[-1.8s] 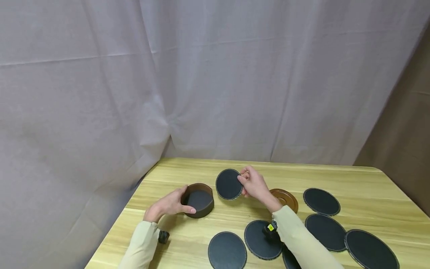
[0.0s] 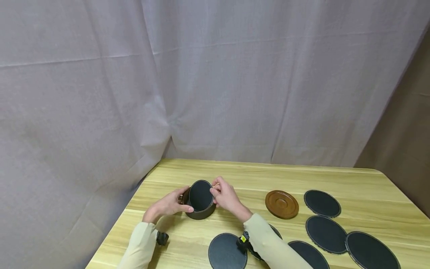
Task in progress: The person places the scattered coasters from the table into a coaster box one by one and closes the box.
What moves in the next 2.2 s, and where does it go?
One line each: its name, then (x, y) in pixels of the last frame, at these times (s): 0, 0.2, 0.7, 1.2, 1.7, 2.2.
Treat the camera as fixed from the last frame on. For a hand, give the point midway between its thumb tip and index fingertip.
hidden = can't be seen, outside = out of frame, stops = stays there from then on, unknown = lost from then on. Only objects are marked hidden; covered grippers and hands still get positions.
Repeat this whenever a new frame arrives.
right hand: (218, 187) (217, 190) (221, 188) (232, 187) (250, 185) (271, 179)

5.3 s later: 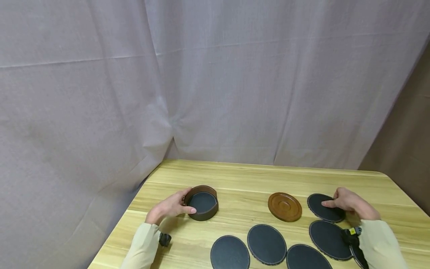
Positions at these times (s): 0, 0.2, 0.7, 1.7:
round black coaster: (326, 208) (326, 209) (326, 206) (311, 190)
right hand: (334, 202) (337, 204) (337, 195) (322, 175)

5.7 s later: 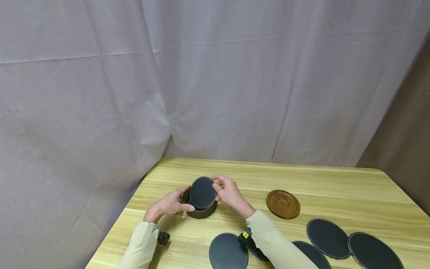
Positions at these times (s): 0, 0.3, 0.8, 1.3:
right hand: (219, 182) (215, 185) (216, 185) (220, 193)

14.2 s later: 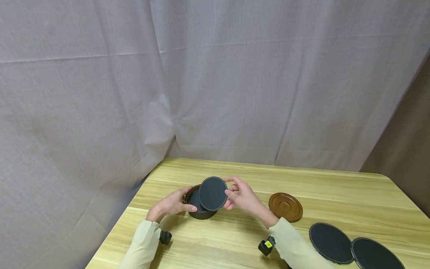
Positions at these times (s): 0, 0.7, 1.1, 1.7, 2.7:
round black coaster: (213, 194) (204, 194) (202, 196) stops
right hand: (230, 186) (221, 188) stops

